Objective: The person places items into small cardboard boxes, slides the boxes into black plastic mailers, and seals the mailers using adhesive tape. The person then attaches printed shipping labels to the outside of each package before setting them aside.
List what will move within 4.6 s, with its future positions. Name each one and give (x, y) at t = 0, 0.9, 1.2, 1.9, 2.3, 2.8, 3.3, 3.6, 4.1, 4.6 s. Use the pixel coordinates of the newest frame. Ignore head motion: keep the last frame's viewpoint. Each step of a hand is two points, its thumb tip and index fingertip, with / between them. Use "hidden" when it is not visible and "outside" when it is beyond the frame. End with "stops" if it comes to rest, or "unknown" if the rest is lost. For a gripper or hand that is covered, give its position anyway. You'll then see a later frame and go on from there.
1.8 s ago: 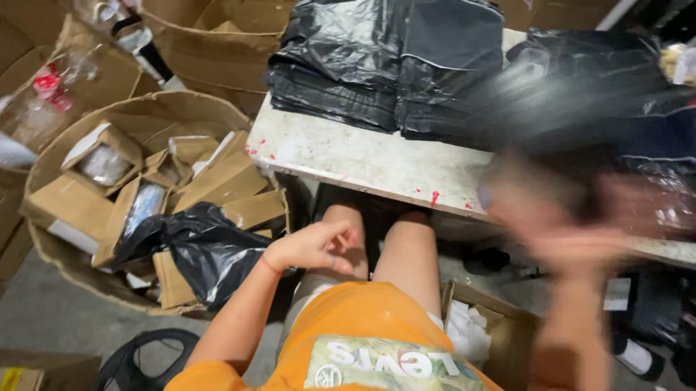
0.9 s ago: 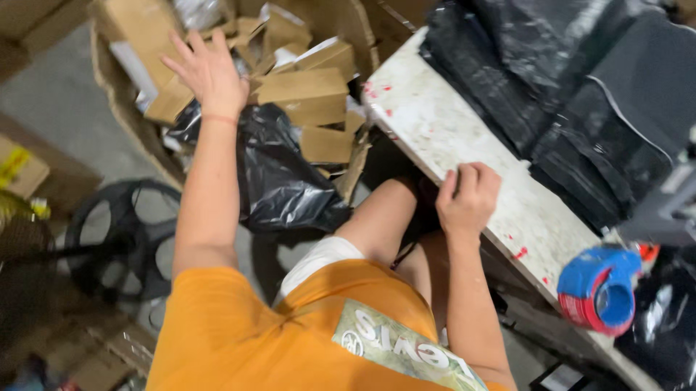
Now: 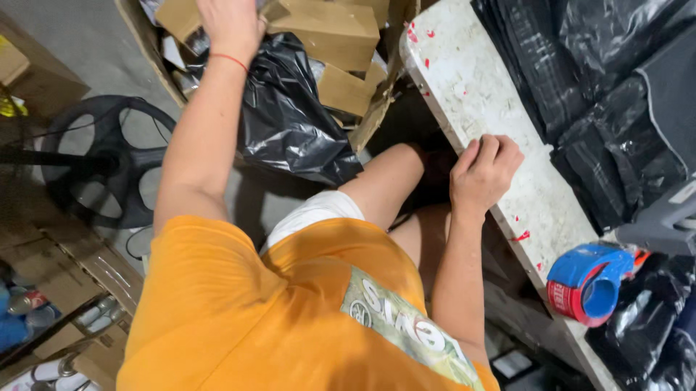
small cardboard box with bubble-wrapped item: (304, 53) (528, 177) (538, 193) (572, 246) (564, 237) (570, 233) (567, 232) stops
white shipping label: hidden hidden hidden (536, 250) (534, 241) (548, 253) (539, 248) (542, 254) (527, 240) (524, 241)
right hand: (476, 144)/(482, 139) outside outside (564, 281)/(617, 279) (560, 270)/(582, 259) (573, 281)/(591, 256) (570, 277)/(597, 259) (565, 279)/(600, 260) (561, 276)/(600, 260) (556, 274)/(597, 260)

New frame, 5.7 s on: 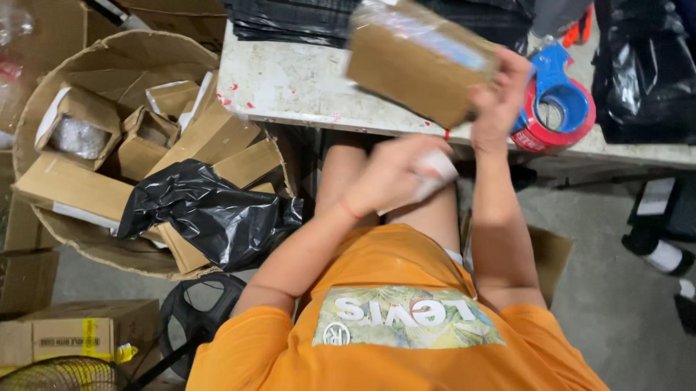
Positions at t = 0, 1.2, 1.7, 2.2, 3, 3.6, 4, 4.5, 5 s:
small cardboard box with bubble-wrapped item: (422, 61) (444, 117) (438, 119) (437, 116) (436, 117) (437, 120) (405, 171) (492, 95) (454, 158)
black plastic mailer: hidden hidden (471, 21) (471, 21) (470, 19) (474, 15) (459, 39) (420, 45) (458, 57)
white shipping label: (435, 172) (277, 133) stops
left hand: (433, 175)/(437, 153) (348, 56)/(349, 45) (430, 13)/outside (428, 15)/outside (429, 6)/outside outside (403, 57)/(409, 50) (397, 106)/(409, 87) (398, 112)/(426, 65)
right hand: (471, 93)/(499, 56) (529, 89)/(507, 59) (525, 91)/(501, 61) (521, 88)/(498, 59) (519, 90)/(497, 61) (521, 93)/(498, 65) (503, 122)/(464, 89) (594, 120)/(568, 81) (520, 174)/(485, 160)

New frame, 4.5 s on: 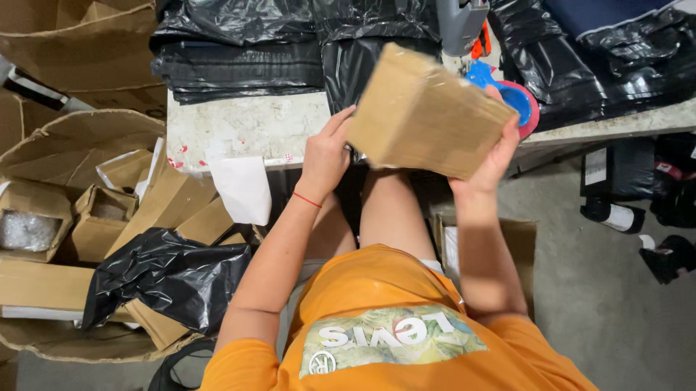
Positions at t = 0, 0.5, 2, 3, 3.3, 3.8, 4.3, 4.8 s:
small cardboard box with bubble-wrapped item: (430, 114) (413, 175) (387, 103) (395, 249) hidden hidden hidden hidden
black plastic mailer: (359, 81) (393, 86) (386, 188) (414, 204) (376, 194) (330, 85) (336, 127) (347, 135)
left hand: (350, 138)/(356, 119) (351, 143)/(366, 99) (366, 182)/(337, 113) (326, 221)/(318, 224) (285, 88)/(278, 91) (279, 153)/(279, 149) (318, 205)/(317, 201) (321, 229)/(300, 211)
right hand: (518, 122)/(490, 92) (474, 178)/(441, 171) (436, 184)/(452, 147) (521, 224)/(523, 215) (492, 72)/(499, 85) (431, 125)/(428, 120) (401, 182)/(394, 182) (326, 229)/(314, 222)

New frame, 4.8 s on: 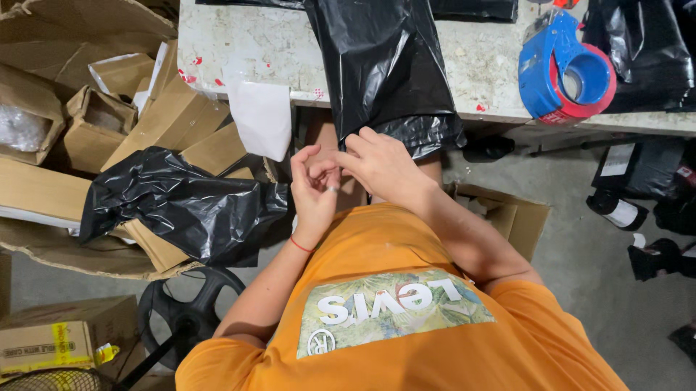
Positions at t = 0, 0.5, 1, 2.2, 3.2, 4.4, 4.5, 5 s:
black plastic mailer: (386, 67) (388, 51) (381, 35) (371, 24) (368, 42) (420, 65) (422, 64) (407, 53)
left hand: (337, 171)/(317, 148) (370, 146)/(398, 117) (377, 132)/(411, 101) (389, 133)/(415, 106) (340, 87)/(344, 63) (358, 43)/(360, 37) (361, 57)/(365, 36) (359, 39)/(345, 42)
right hand: (347, 171)/(335, 161) (361, 160)/(362, 150) (504, 122)/(495, 131) (432, 121)/(438, 124) (436, 151)/(457, 131) (472, 100)/(489, 88) (506, 100)/(534, 84) (405, 131)/(428, 80)

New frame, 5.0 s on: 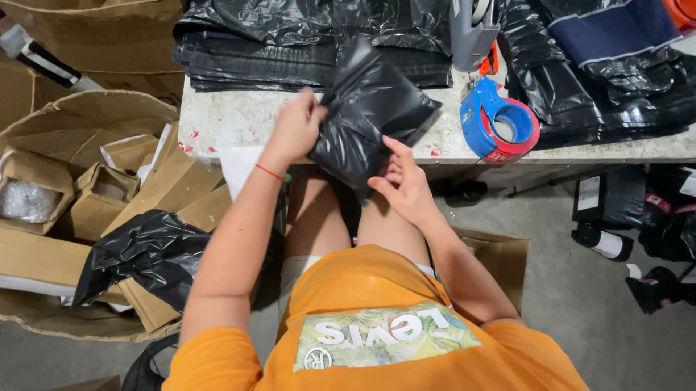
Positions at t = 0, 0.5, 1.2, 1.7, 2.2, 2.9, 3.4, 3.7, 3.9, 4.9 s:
black plastic mailer: (368, 119) (372, 112) (374, 99) (347, 116) (351, 95) (358, 89) stops
blue tape dispenser with red tape: (498, 122) (498, 122) (495, 129) (389, 83) (465, 185) (416, 152) stops
left hand: (328, 112)/(318, 115) (349, 103)/(346, 92) (359, 144)/(366, 117) (357, 146)/(360, 128) (334, 117)/(318, 105) (372, 143)/(352, 133) (358, 137)/(356, 130) (360, 137)/(357, 132) (358, 139)/(358, 132) (364, 136)/(361, 132)
right hand: (374, 181)/(387, 139) (413, 99)/(411, 86) (472, 170)/(489, 125) (425, 78)/(432, 36) (514, 167)/(503, 140) (461, 146)/(441, 139) (460, 148)/(442, 141) (460, 147)/(441, 142) (460, 147)/(441, 142) (461, 150)/(441, 147)

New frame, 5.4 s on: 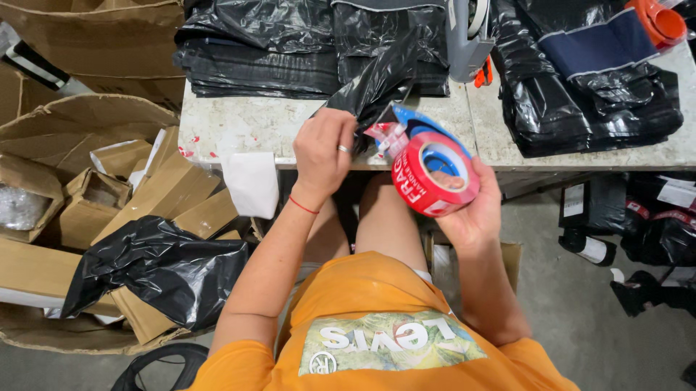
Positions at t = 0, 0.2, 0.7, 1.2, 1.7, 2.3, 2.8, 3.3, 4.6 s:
black plastic mailer: (372, 87) (357, 103) (350, 117) (362, 88) (340, 79) (352, 73) (347, 62) (358, 98) (376, 110)
white shipping label: (251, 184) (251, 184) (251, 184) (251, 184) (251, 184) (251, 184) (251, 184) (251, 184) (389, 169)
blue tape dispenser with red tape: (430, 165) (441, 113) (384, 112) (398, 145) (380, 139) (387, 127) (397, 159) (474, 125) (487, 132)
left hand: (350, 123)/(351, 120) (361, 145)/(358, 141) (357, 134)/(328, 67) (334, 125)/(329, 73) (325, 134)/(309, 82) (330, 126)/(331, 79) (325, 109)/(340, 77) (353, 160)/(361, 144) (362, 173)/(350, 166)
right hand: (475, 162)/(453, 153) (501, 110)/(470, 99) (386, 111)/(393, 84) (405, 156)/(413, 125) (378, 149)/(385, 118) (390, 144)/(399, 111) (384, 166)/(384, 143) (453, 148)/(467, 119) (390, 185)/(394, 172)

